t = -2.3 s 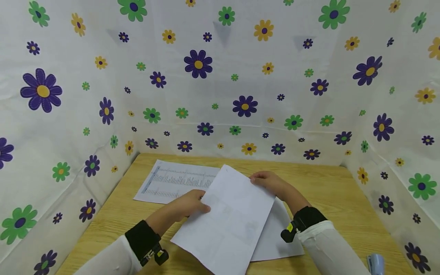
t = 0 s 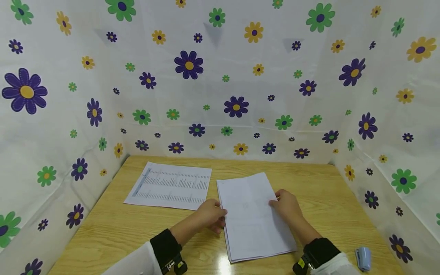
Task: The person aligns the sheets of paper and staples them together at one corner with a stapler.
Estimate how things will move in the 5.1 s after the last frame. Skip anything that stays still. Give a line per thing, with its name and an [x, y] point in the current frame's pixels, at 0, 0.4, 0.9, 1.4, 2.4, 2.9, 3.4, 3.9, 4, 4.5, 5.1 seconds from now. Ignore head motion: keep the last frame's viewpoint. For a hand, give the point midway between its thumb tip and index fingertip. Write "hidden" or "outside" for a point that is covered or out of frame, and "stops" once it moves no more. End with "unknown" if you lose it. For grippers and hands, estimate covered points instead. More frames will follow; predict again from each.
paper sheet with printed table: [170, 185] [170, 185] [170, 185] [170, 185] [170, 185] [170, 185] [172, 184] [173, 185] [173, 184] [170, 175] [189, 182]
left hand: [217, 204] [214, 204] [215, 202] [213, 200] [179, 180] [145, 178] [136, 183] [138, 187] [137, 187] [132, 182] [150, 181]
right hand: [263, 196] [265, 195] [265, 194] [263, 194] [232, 180] [206, 185] [205, 186] [205, 186] [205, 187] [205, 184] [213, 181]

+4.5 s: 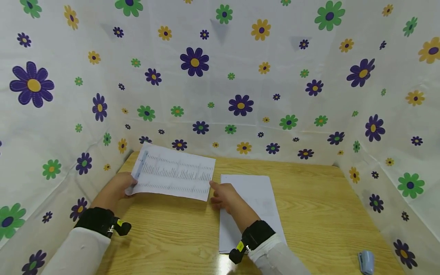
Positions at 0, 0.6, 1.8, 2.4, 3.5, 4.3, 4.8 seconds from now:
paper sheet with printed table: [174, 172] [192, 180] [210, 169] [212, 181] [236, 195] [248, 207] [250, 212]
left hand: [135, 178] [153, 177] [196, 175] [192, 179] [205, 180] [216, 191] [218, 196]
right hand: [208, 182] [216, 180] [232, 175] [246, 167] [248, 180] [259, 193] [261, 198]

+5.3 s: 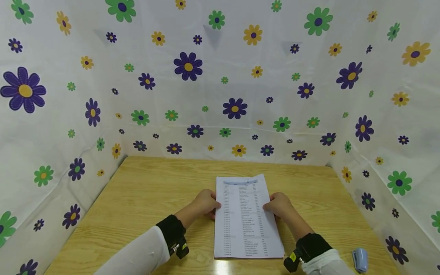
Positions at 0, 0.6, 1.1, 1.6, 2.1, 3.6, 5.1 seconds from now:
paper sheet with printed table: [245, 215] [246, 214] [245, 214] [244, 214] [243, 212] [234, 169] [234, 177]
left hand: [213, 199] [209, 194] [211, 194] [211, 198] [210, 194] [200, 164] [201, 178]
right hand: [256, 202] [263, 195] [262, 196] [258, 198] [257, 195] [248, 169] [248, 179]

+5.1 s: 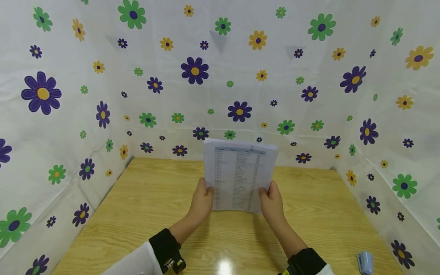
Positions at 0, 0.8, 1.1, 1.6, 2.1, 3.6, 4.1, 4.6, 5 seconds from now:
paper sheet with printed table: [239, 178] [239, 175] [238, 180] [236, 205] [233, 217] [232, 225] stops
small light blue stapler: [365, 262] [365, 262] [365, 262] [365, 262] [365, 262] hidden hidden hidden [298, 216]
left hand: [206, 179] [206, 182] [206, 182] [201, 181] [205, 172] [217, 183] [217, 183] stops
right hand: [252, 180] [252, 183] [253, 184] [250, 201] [248, 209] [323, 220] unknown

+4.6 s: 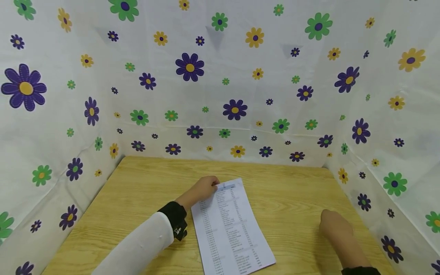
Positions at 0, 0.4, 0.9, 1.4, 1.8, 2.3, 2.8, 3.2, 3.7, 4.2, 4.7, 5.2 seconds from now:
small light blue stapler: hidden [293, 214] [282, 213] [262, 208] [254, 205] [253, 205] [251, 205] [250, 205] hidden hidden hidden [245, 192]
left hand: [212, 183] [214, 184] [216, 186] [218, 188] [218, 189] [217, 190] [217, 191] [218, 192] [221, 192] [223, 189] stops

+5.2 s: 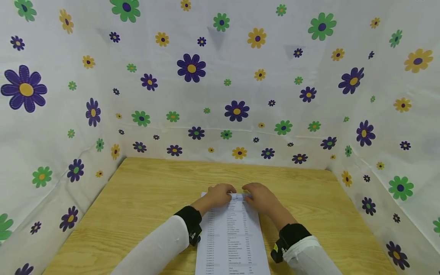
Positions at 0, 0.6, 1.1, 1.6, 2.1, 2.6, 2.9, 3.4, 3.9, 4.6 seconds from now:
small light blue stapler: [247, 195] hidden hidden hidden hidden hidden hidden [255, 197] [261, 196] [266, 205]
left hand: [225, 191] [224, 188] [203, 190] [203, 191] [203, 192] [204, 191] [203, 192] [204, 191] [205, 191] [205, 187]
right hand: [235, 190] [233, 190] [233, 190] [230, 185] [227, 186] [226, 187] [232, 179] [244, 187] [253, 191] [259, 199]

